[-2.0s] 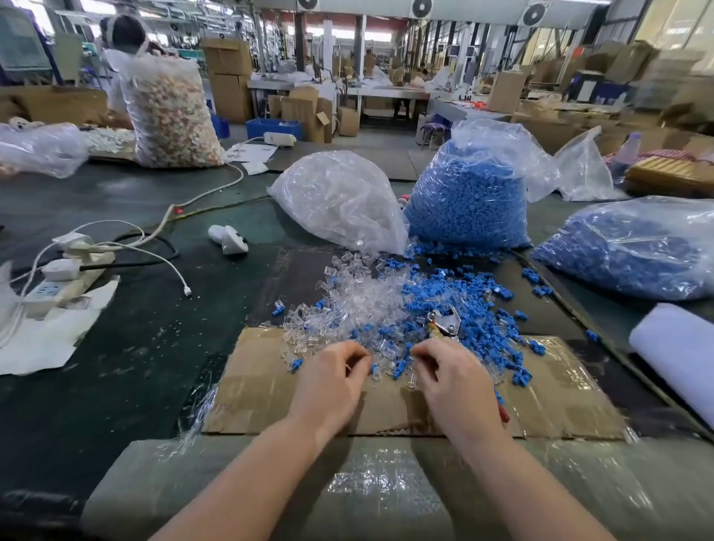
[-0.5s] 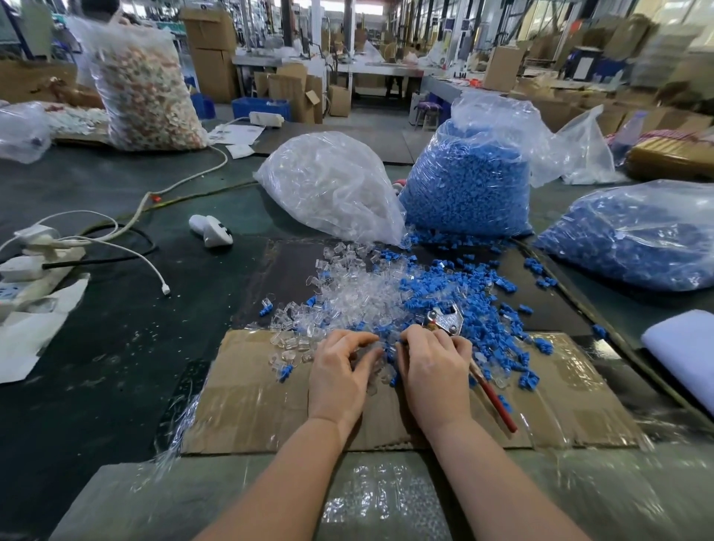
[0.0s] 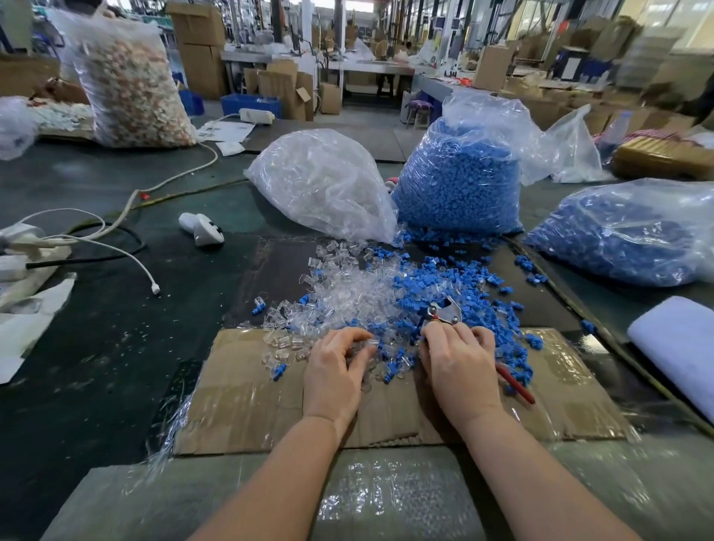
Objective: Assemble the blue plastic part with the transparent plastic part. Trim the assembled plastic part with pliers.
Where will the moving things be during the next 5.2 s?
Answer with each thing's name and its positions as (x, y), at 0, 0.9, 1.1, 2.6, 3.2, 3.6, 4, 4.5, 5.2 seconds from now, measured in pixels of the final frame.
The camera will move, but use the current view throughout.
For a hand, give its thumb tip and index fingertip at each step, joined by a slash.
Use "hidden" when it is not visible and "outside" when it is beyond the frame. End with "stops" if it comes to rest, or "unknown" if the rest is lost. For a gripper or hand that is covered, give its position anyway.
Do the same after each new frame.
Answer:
pliers with red and yellow handles: (460, 335) (459, 347) (459, 347) (459, 347) (459, 347) (448, 325) (450, 340) (450, 338) (408, 360)
small blue plastic part: hidden (382, 348) (381, 348) (374, 349) (375, 355) (373, 350) hidden hidden (362, 317)
small transparent plastic part: hidden (369, 349) (370, 348) (369, 352) (373, 352) (372, 347) hidden hidden (361, 322)
left hand: (373, 342)/(372, 333) (374, 356)/(373, 337) (373, 359)/(377, 336) (372, 355)/(377, 347) (373, 357)/(379, 347) (374, 354)/(378, 345) (370, 355)/(375, 343) (367, 352)/(373, 341) (357, 324)/(358, 315)
right hand: (436, 342)/(432, 346) (395, 360)/(387, 346) (391, 358)/(388, 348) (377, 357)/(377, 356) (384, 364)/(374, 343) (424, 339)/(442, 322) (437, 354)/(474, 347) (441, 352)/(472, 342) (406, 375)/(406, 374)

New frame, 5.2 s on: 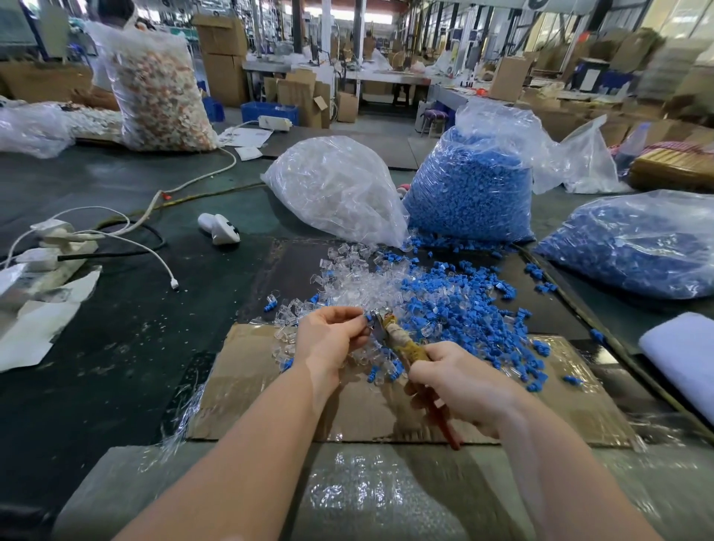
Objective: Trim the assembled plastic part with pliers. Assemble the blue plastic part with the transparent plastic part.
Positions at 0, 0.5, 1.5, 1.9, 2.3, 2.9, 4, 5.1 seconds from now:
pliers with red and yellow handles: (411, 359) (405, 357) (398, 361) (416, 342) (470, 345) (481, 360) stops
small blue plastic part: (368, 317) (364, 316) (364, 320) (336, 323) (308, 326) (269, 330) stops
small transparent plastic part: (367, 321) (363, 321) (363, 323) (335, 324) (308, 324) (269, 325) stops
left hand: (363, 323)/(364, 315) (359, 321)/(360, 314) (357, 322)/(357, 315) (309, 310)/(316, 305) (262, 333)/(271, 323) (398, 376)/(394, 358) (390, 370)/(386, 347) (379, 366)/(386, 359)
right hand: (409, 374)/(409, 373) (409, 383)/(404, 374) (397, 387)/(387, 384) (412, 367)/(403, 356) (455, 354)/(492, 325) (419, 363)/(427, 356) (441, 357)/(432, 360) (393, 370)/(394, 365)

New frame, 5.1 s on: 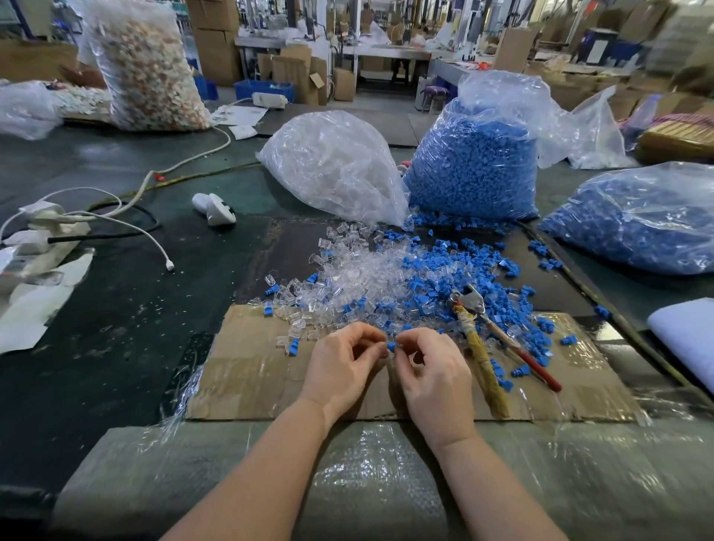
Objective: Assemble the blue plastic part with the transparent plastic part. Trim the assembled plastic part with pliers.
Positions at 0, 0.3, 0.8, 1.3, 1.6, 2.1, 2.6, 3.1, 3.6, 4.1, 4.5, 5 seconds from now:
pliers with red and yellow handles: (489, 340) (489, 340) (489, 340) (489, 340) (470, 316) (479, 327) (417, 345) (413, 343) (410, 341) (403, 344) (402, 342) (451, 328)
small blue plastic part: (390, 346) (390, 346) (390, 347) (387, 349) (385, 342) (379, 323) (374, 304) (366, 301) (363, 300) (363, 305) (365, 305) (305, 314)
small transparent plastic part: (384, 345) (385, 345) (386, 343) (385, 345) (382, 339) (377, 323) (371, 309) (365, 305) (362, 305) (361, 308) (364, 308) (305, 313)
left hand: (381, 346)/(389, 338) (380, 344)/(389, 339) (380, 342)/(388, 335) (382, 346)/(388, 339) (381, 343)/(386, 339) (377, 331)/(379, 325) (368, 306)/(369, 303) (361, 303)/(361, 302) (360, 300)/(360, 300) (360, 304)/(358, 303) (360, 305)/(362, 301) (251, 298)/(259, 291)
right hand: (396, 350)/(397, 344) (397, 347)/(396, 342) (389, 355)/(385, 335) (387, 358)/(384, 336) (450, 334)/(481, 314) (472, 337)/(501, 339) (414, 353)/(422, 365) (412, 367)/(400, 365) (418, 365)/(405, 358) (410, 365)/(401, 359) (401, 360)/(399, 367) (434, 340)/(464, 296)

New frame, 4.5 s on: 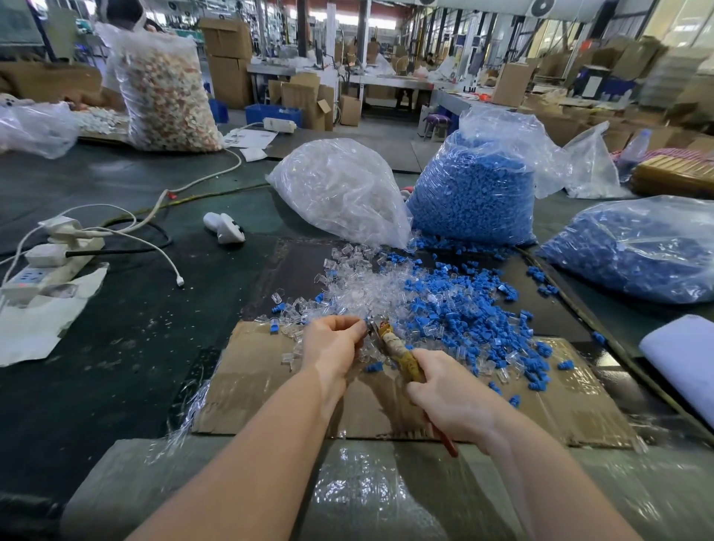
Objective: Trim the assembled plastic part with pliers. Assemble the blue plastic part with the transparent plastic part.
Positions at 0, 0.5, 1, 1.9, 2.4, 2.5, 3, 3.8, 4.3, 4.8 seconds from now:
pliers with red and yellow handles: (404, 361) (450, 349) (457, 346) (474, 353) stops
small blue plastic part: (368, 325) (309, 332) (254, 338) stops
small transparent plastic part: (367, 328) (310, 331) (255, 333) stops
small transparent plastic part: hidden hidden hidden hidden (391, 362) (390, 360) (391, 361) (385, 355) (394, 361) (400, 375)
left hand: (363, 324)/(365, 321) (258, 315)/(266, 309) (363, 346)/(369, 335) (389, 360)/(394, 355) (389, 359)/(395, 351) (389, 360)/(396, 349) (389, 360)/(393, 360) (385, 356)/(394, 350) (391, 364)/(399, 357) (397, 373)/(408, 365)
right hand: (402, 379)/(400, 386) (434, 361)/(463, 319) (443, 356)/(475, 321) (420, 375)/(413, 366) (399, 381)/(404, 382) (401, 377)/(400, 374) (411, 366)/(408, 355) (401, 380)/(407, 382) (406, 372)/(406, 364) (404, 378)/(405, 377)

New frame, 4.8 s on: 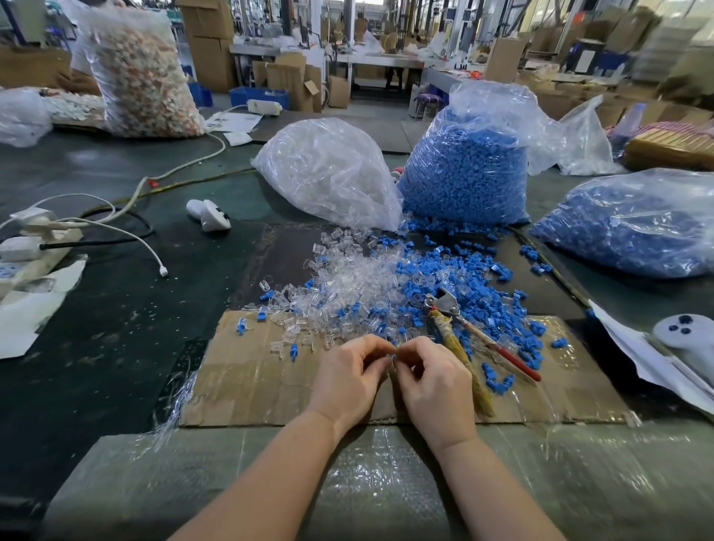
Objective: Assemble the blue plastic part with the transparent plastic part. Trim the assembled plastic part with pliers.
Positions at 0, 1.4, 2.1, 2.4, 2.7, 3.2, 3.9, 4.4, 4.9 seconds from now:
pliers with red and yellow handles: (467, 336) (467, 336) (457, 330) (431, 321) (400, 346) (394, 347) (397, 348) (392, 349) (390, 346)
small blue plastic part: (394, 357) (387, 350) (380, 340) (367, 323) (355, 307) stops
small transparent plastic part: (392, 359) (386, 345) (378, 338) (366, 325) (354, 312) stops
left hand: (389, 358)/(400, 349) (382, 349)/(390, 343) (377, 344)/(383, 336) (369, 327)/(372, 318) (352, 310)/(353, 304) (345, 306)/(349, 301) stops
right hand: (396, 362)/(397, 361) (385, 359)/(389, 345) (452, 340)/(486, 337) (426, 329)/(438, 338) (400, 365)/(405, 369) (399, 383)/(392, 372) (404, 376)/(396, 368) (396, 371)/(398, 369) (394, 372)/(390, 370)

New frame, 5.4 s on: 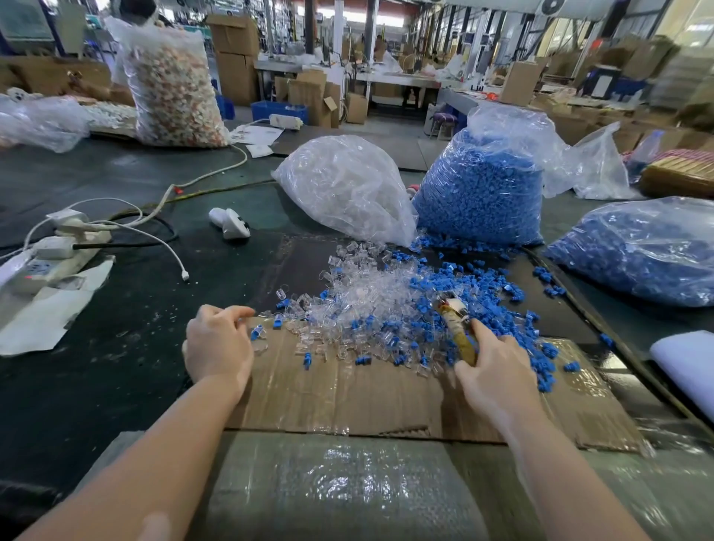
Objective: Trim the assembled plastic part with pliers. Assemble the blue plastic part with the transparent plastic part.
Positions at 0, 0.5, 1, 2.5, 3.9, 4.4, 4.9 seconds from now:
pliers with red and yellow handles: (461, 335) (466, 338) (460, 340) (481, 353) stops
small blue plastic part: (301, 323) (241, 325) (242, 332) stops
small transparent plastic part: (302, 323) (244, 322) stops
left hand: (240, 314)/(248, 310) (251, 317)/(249, 313) (324, 330)/(329, 328) (388, 351)/(389, 345) (385, 357)/(388, 351) stops
right hand: (456, 356)/(473, 318) (452, 349)/(484, 315) (446, 348)/(476, 323) (390, 359)/(383, 350) (402, 362)/(403, 367) (400, 362)/(408, 373) (394, 370)/(396, 351)

